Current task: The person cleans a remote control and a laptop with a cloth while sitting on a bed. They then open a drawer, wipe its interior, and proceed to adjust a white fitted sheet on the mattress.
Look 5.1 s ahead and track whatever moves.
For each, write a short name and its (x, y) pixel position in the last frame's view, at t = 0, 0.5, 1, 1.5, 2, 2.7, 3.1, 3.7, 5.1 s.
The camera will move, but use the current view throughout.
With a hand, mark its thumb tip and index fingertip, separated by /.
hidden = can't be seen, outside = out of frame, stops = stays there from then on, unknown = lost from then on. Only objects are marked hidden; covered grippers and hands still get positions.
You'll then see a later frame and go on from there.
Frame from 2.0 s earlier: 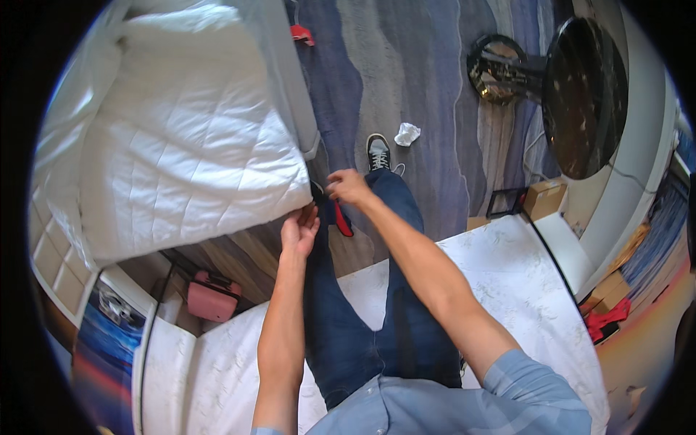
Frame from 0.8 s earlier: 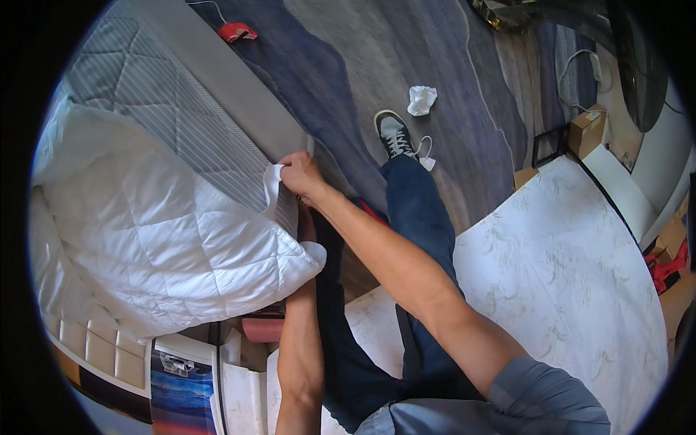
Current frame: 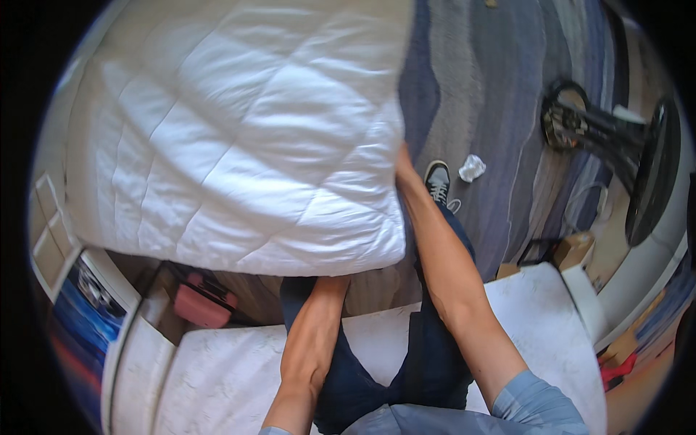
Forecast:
white quilted mattress pad: (250, 130) (261, 180) (276, 160) (284, 166) (245, 139) (126, 199) (126, 199) (128, 171) (200, 105)
left hand: (338, 215)/(336, 202) (348, 204)/(337, 192) (350, 202)/(339, 194) (322, 197)/(309, 189) (303, 206)/(304, 195) (328, 309)/(331, 298) (264, 287)/(270, 276) (196, 227)/(206, 217) (207, 224)/(212, 219)
right hand: (372, 141)/(369, 140) (457, 239)/(448, 236) (479, 233)/(470, 228) (424, 167)/(415, 162) (408, 140)/(403, 127) (230, 188)/(197, 158) (229, 190)/(211, 151) outside (368, 233)/(362, 230)

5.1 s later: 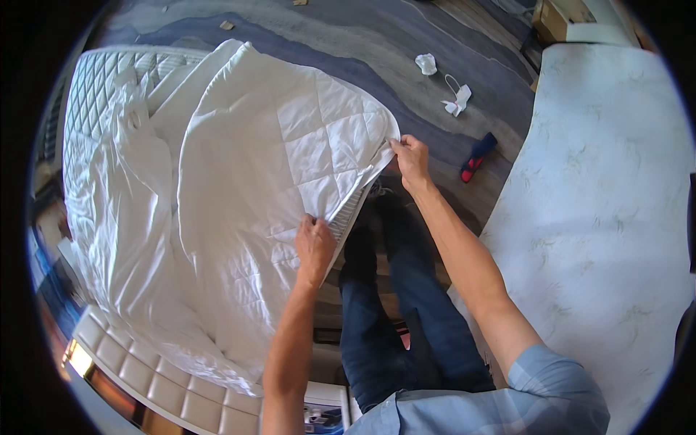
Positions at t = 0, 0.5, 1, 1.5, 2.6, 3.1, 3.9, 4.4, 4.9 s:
white quilted mattress pad: (261, 174) (277, 163) (297, 147) (282, 155) (249, 173) (261, 182) (254, 183) (251, 179) (240, 178)
left hand: (319, 225)/(319, 221) (349, 206)/(348, 204) (382, 135)/(387, 129) (371, 138)/(378, 133) (312, 105)/(314, 105) (315, 101)/(315, 101) (337, 112)/(324, 108) (334, 113)/(318, 111) (316, 110)/(309, 103)
right hand: (391, 139)/(389, 142) (383, 145)/(380, 147) (372, 140)/(369, 150) (360, 133)/(357, 141) (347, 156)/(346, 162) (360, 158)/(359, 156) (340, 180)/(334, 174) (336, 180)/(330, 175) (328, 179)/(323, 182)

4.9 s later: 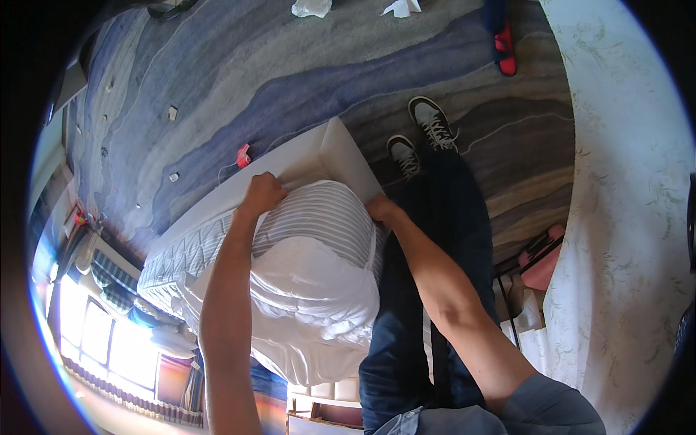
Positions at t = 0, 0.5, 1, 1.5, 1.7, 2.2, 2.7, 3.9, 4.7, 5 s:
white bed sheet: (227, 352) (227, 352) (227, 352) (227, 352) (227, 352) (227, 352) (227, 352) (227, 352) (227, 352) (381, 326)
left hand: (283, 193)/(273, 192) (283, 186)/(267, 185) (248, 192)/(243, 192) (293, 247)/(308, 263) (293, 252)/(307, 268) (313, 279)/(332, 284) (439, 284)/(451, 278) (483, 314)/(484, 311) (456, 334)/(456, 332) (449, 341)/(449, 339)
right hand: (365, 209)/(365, 211) (369, 203)/(372, 203) (341, 266)/(335, 235) (300, 257)/(284, 236) (303, 267)/(284, 247) (352, 283)/(317, 272) (358, 251)/(315, 241) (421, 310)/(396, 311) (426, 343)/(417, 347) (427, 348)/(426, 348)

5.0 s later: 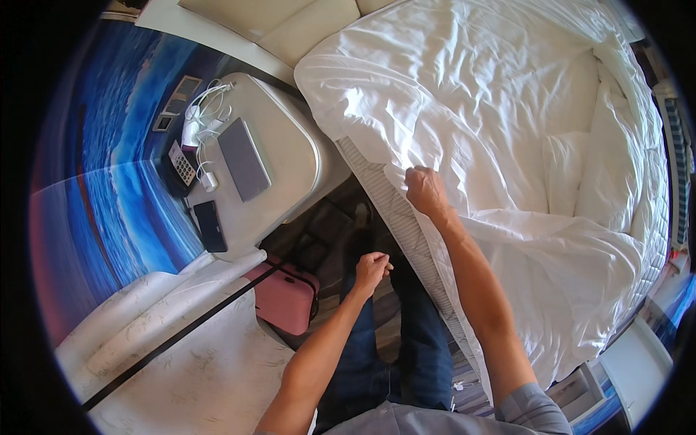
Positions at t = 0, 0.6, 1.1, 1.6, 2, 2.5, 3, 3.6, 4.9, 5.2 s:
white quilted mattress pad: (533, 310) (533, 310) (533, 310) (533, 310) (465, 241) (446, 225) (459, 248) (474, 278) (493, 304) (470, 272)
white bed sheet: (478, 125) (463, 123) (454, 96) (468, 117) stops
left hand: (388, 256)/(391, 261) (376, 208)/(379, 215) (364, 182)/(369, 189) (344, 125)/(335, 130) (293, 113)/(295, 106) (313, 109)/(309, 100) (302, 107)/(300, 112) (286, 90)/(284, 91) (406, 195)/(396, 185) (411, 208)/(398, 199)
right hand: (411, 185)/(411, 176) (345, 140)/(342, 131) (431, 17)/(423, 21) (357, 153)/(370, 140) (340, 172)/(339, 170) (324, 199)/(327, 200) (397, 242)/(391, 241) (394, 259)/(391, 260) (451, 348)/(446, 342) (449, 353)/(445, 352)

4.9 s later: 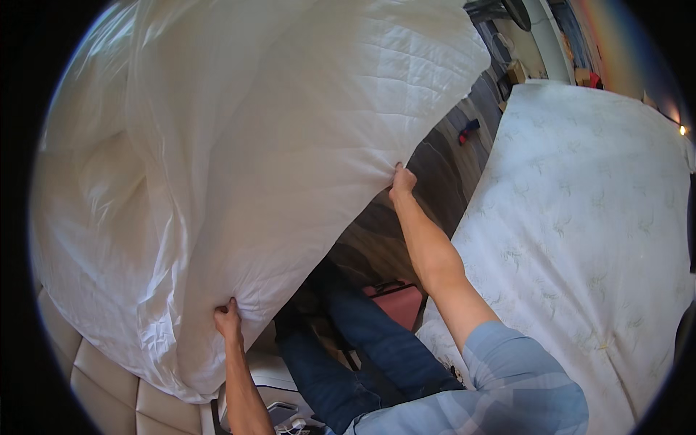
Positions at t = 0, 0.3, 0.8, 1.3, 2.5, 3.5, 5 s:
white quilted mattress pad: (321, 141) (301, 181) (401, 44) stops
white bed sheet: (120, 207) (120, 207) (120, 207) (120, 207) (174, 262) (169, 249) (211, 198)
left hand: (232, 299)/(229, 309) (238, 300)/(238, 311) (243, 300)/(240, 300) (271, 322)/(272, 320) (229, 382)/(216, 376) (243, 347)/(234, 343) (284, 303)/(276, 298)
right hand: (402, 160)/(395, 166) (409, 160)/(409, 164) (291, 215)/(271, 197) (212, 342)/(195, 340) (309, 313)/(288, 307) (239, 237)/(234, 231) (362, 238)/(370, 232)

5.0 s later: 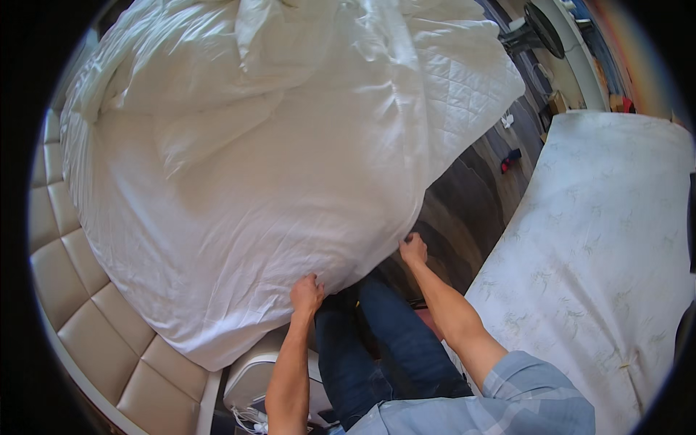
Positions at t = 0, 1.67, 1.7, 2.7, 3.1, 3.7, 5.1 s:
white quilted mattress pad: (462, 92) (462, 92) (462, 92) (462, 92) (462, 92) (462, 92) (445, 101)
white bed sheet: (272, 185) (287, 95) (287, 95) (287, 95) (287, 95) (287, 95) (333, 94)
left hand: (321, 285)/(315, 279) (456, 138)/(449, 142) (458, 133)/(451, 138) (493, 77)/(491, 82) (494, 42)/(491, 48) (480, 35)/(476, 39) outside
right hand: (402, 238)/(410, 235) (496, 201)/(493, 202) (497, 198)/(495, 199) (544, 106)/(542, 108) (549, 78)/(548, 80) (489, 29)/(488, 32) outside

